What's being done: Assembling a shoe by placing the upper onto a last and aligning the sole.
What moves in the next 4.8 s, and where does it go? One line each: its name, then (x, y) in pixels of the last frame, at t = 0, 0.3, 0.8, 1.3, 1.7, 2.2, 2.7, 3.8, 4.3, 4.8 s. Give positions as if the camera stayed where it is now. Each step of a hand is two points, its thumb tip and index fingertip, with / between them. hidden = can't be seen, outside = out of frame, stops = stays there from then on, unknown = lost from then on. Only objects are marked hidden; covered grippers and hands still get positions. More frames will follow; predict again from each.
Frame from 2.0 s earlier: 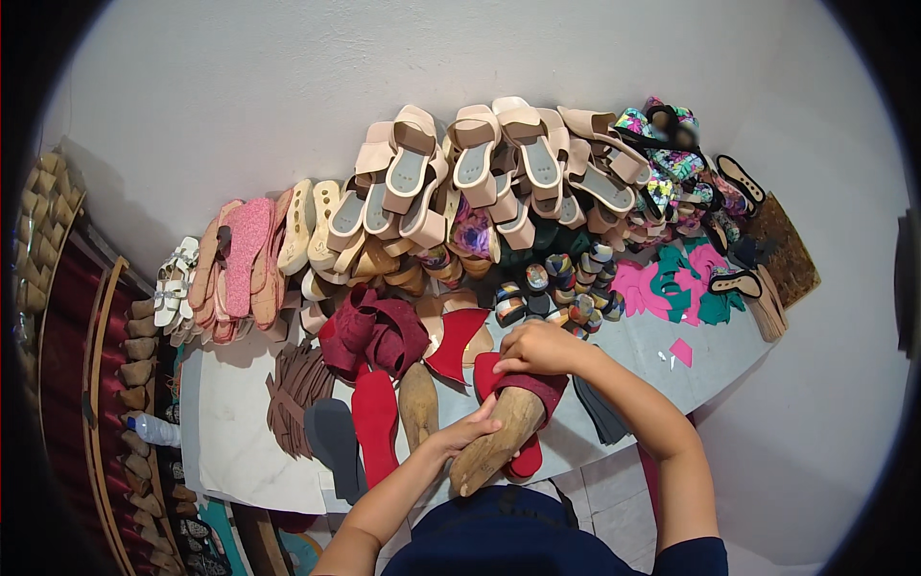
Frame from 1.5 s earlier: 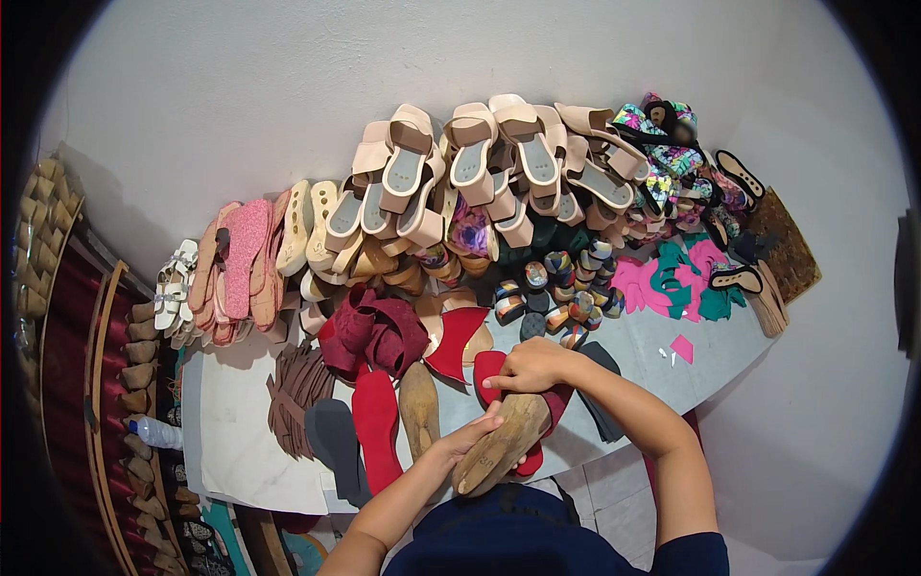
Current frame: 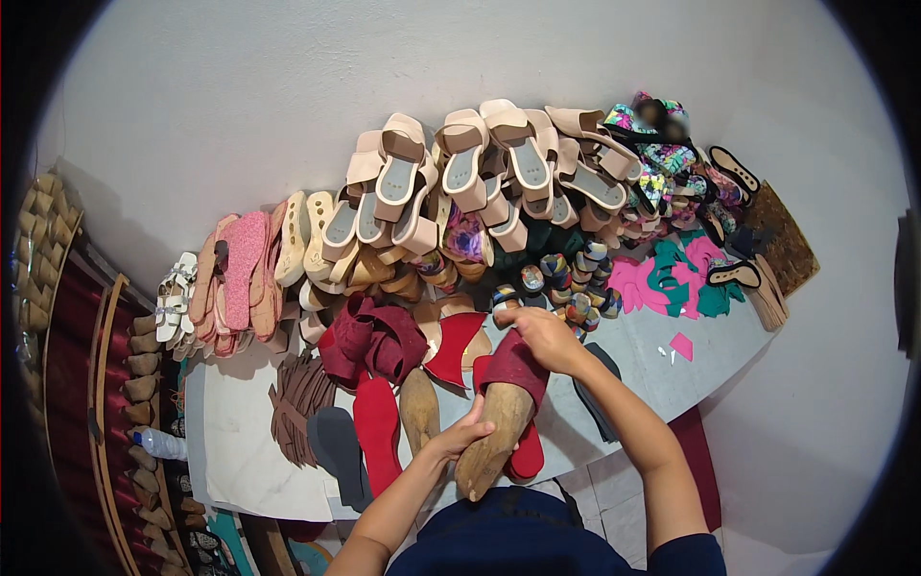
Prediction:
wooden shoe last: (499, 420) (487, 407) (497, 411) (498, 405) (491, 398) (495, 399) (497, 401) (494, 400) (480, 377) (480, 376)
red sandal with maroon strap: (512, 383) (502, 367) (513, 373) (509, 364) (504, 359) (502, 358) (504, 361) (497, 361) (464, 345) (468, 347)
left hand: (493, 425)/(496, 389) (456, 411)/(507, 408) (462, 411)/(519, 411) (461, 398)/(522, 401) (455, 389)/(511, 390) (464, 383)/(518, 395) (468, 392)/(520, 400) (466, 385)/(515, 396) (458, 376)/(486, 372) (443, 372)/(481, 359)
right hand: (515, 328)/(507, 324) (561, 299)/(513, 307) (550, 321)/(495, 333) (553, 331)/(495, 345) (546, 334)/(494, 343) (544, 335)/(495, 344) (554, 336)/(499, 343) (553, 321)/(507, 329) (486, 432)/(506, 369) (490, 443)/(504, 373)

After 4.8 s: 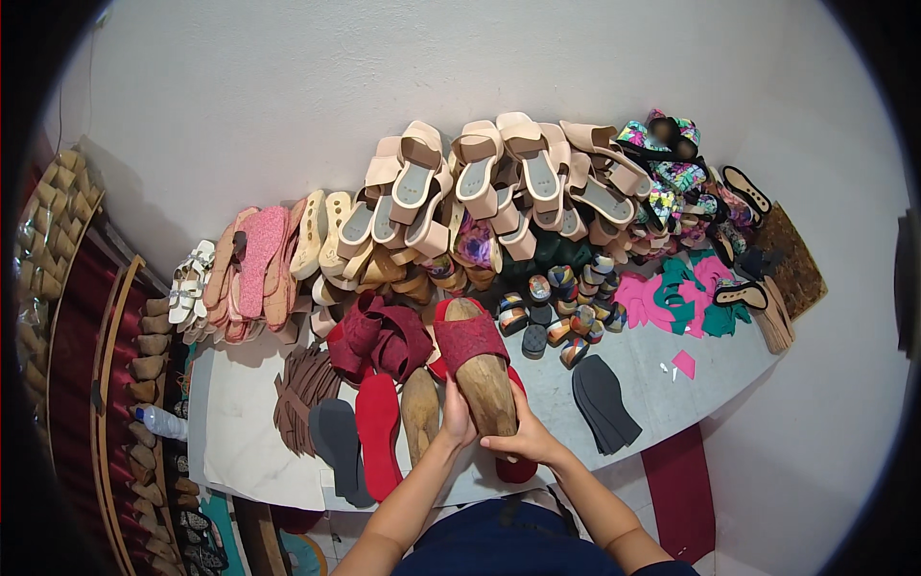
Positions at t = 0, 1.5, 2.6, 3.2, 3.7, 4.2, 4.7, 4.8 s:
wooden shoe last: (481, 377) (479, 398) (478, 396) (470, 426) (548, 395) (555, 414) (602, 430) (602, 430)
red sandal with maroon strap: (471, 348) (467, 365) (465, 365) (405, 358) (433, 390) (494, 402) (554, 384) (567, 379)
left hand: (444, 372)/(483, 362) (430, 338)/(481, 337) (421, 357)/(477, 346) (364, 340)/(413, 326) (382, 355)/(440, 343) (444, 363)/(507, 359) (507, 358)/(556, 339) (522, 355)/(566, 335)
right hand: (485, 443)/(503, 376) (486, 458)/(501, 393) (493, 452)/(497, 394) (509, 461)/(495, 412) (557, 428)/(570, 387) (552, 448)/(571, 412) (579, 396)/(568, 387) (584, 388)/(572, 376)

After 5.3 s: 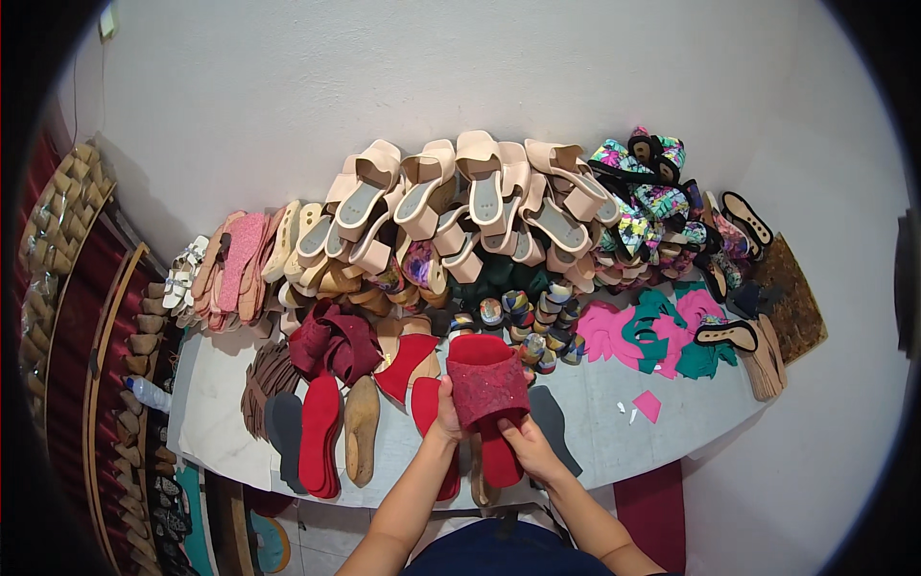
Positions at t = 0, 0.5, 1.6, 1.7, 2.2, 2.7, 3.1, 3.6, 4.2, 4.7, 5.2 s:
red sandal with maroon strap: (491, 406) (501, 404) (492, 407) (491, 406) (488, 411) (496, 411) (492, 403) (495, 398) (484, 393) (493, 370) (474, 371)
left hand: (438, 374)/(501, 363) (462, 391)/(480, 380) (465, 393)/(471, 382) (461, 389)/(466, 379) (437, 374)/(449, 358) (451, 375)/(459, 365) (455, 388)/(464, 368) (463, 403)/(473, 369) (473, 399)/(477, 380) (479, 398)/(473, 374) (485, 392)/(482, 381)
right hand: (503, 420)/(496, 404) (515, 411)/(503, 409) (507, 412)/(497, 417) (506, 413)/(496, 416) (503, 420)/(492, 414) (508, 419)/(498, 418) (506, 410)/(496, 409) (507, 404)/(500, 414) (489, 406)/(484, 398) (508, 393)/(514, 376) (494, 406)/(505, 378)

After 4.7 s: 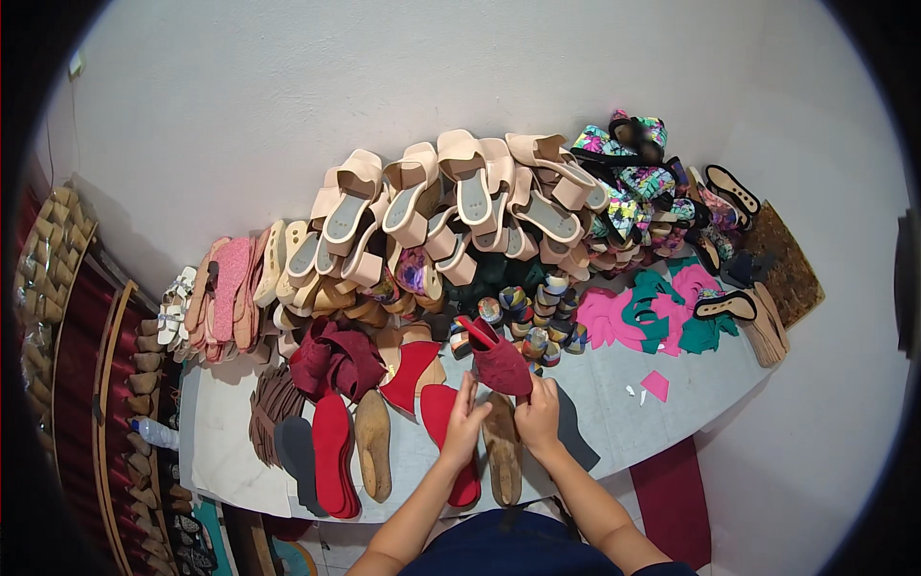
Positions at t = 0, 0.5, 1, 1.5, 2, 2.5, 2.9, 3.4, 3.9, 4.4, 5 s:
red sandal with maroon strap: (501, 369) (482, 373) (500, 380) (505, 393) (507, 400) (506, 400) (508, 401) (504, 399) (504, 400) (511, 413) (514, 421)
left hand: (490, 399)/(481, 375) (495, 392)/(491, 381) (485, 389)/(487, 377) (509, 409)/(500, 383) (517, 415)/(505, 386) (515, 414)/(499, 385) (515, 416)/(496, 382) (511, 413)/(490, 383) (513, 414)/(491, 382) (524, 424)/(502, 391) (527, 434)/(503, 401)
right hand: (518, 390)/(522, 372) (507, 405)/(514, 375) (508, 397)/(532, 371) (519, 403)/(539, 339) (544, 364)/(549, 348) (545, 351)/(558, 323) (543, 353)/(537, 351) (517, 380)/(523, 343) (525, 370)/(526, 339) (495, 370)/(517, 315) (478, 374)/(509, 379)

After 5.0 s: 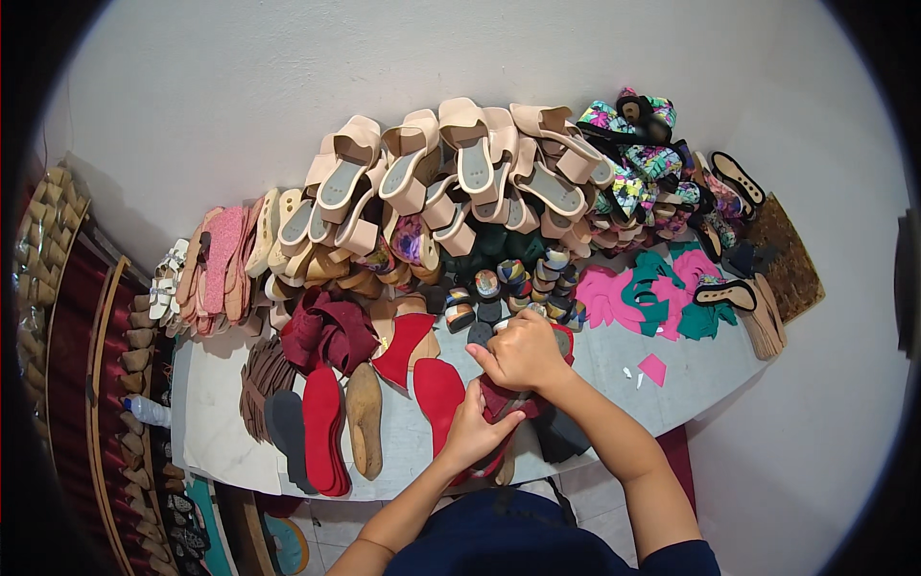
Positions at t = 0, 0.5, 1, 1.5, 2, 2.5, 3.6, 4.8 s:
red sandal with maroon strap: (509, 399) (516, 400) (518, 397) (519, 395) (508, 393) (522, 406) (490, 394) (506, 388)
dark grey outsole: (561, 431) (561, 431) (561, 431) (561, 431) (561, 431) (561, 431) (557, 403) (545, 383)
left hand: (522, 413)/(499, 378) (509, 402)/(499, 379) (507, 397)/(503, 374) (510, 399)/(502, 374) (504, 407)/(495, 381) (512, 414)/(508, 389) (480, 404)/(481, 383) (491, 398)/(506, 385)
right hand: (474, 349)/(506, 355) (476, 346)/(503, 349) (548, 289)/(511, 307) (514, 345)/(522, 317) (575, 302)/(559, 294) (476, 342)/(481, 327) (550, 386)/(567, 367) (556, 369)/(556, 359)

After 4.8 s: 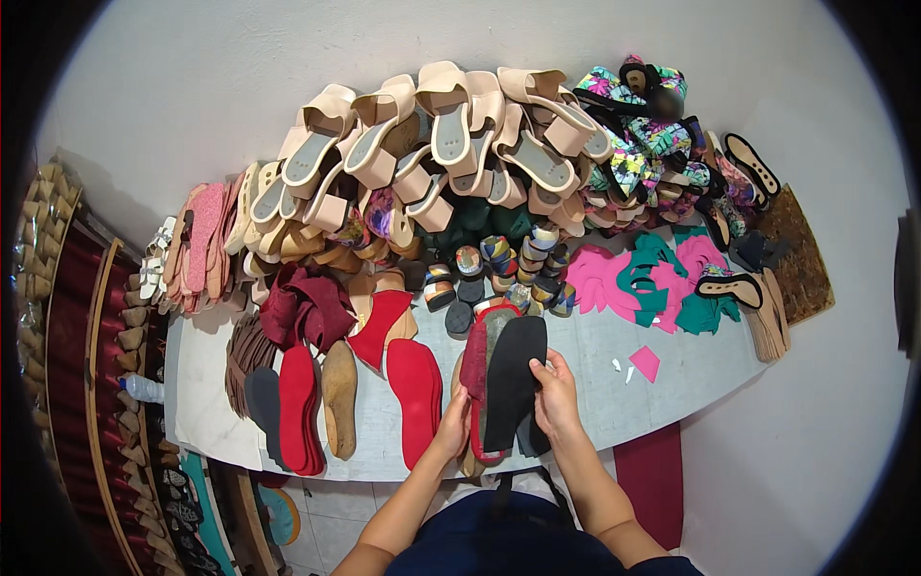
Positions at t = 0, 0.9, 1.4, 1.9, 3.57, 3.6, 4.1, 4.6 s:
red sandal with maroon strap: (481, 376) (462, 371) (485, 378) (480, 375) (498, 374) (499, 373) (496, 369) (485, 386)
dark grey outsole: (512, 382) (475, 388) (488, 399) (483, 398) (504, 402) (505, 400) (503, 397) (495, 415)
left hand: (463, 386)/(482, 372) (479, 399)/(471, 371) (488, 415)/(479, 385) (482, 410)/(473, 382) (481, 437)/(482, 402) (483, 443)/(484, 404) stops
right hand: (534, 360)/(536, 348) (516, 358)/(533, 334) (518, 304)/(510, 324) (520, 300)/(512, 321) (548, 284)/(533, 319) (547, 284)/(533, 320) (548, 278)/(530, 313) (485, 334)/(500, 336)

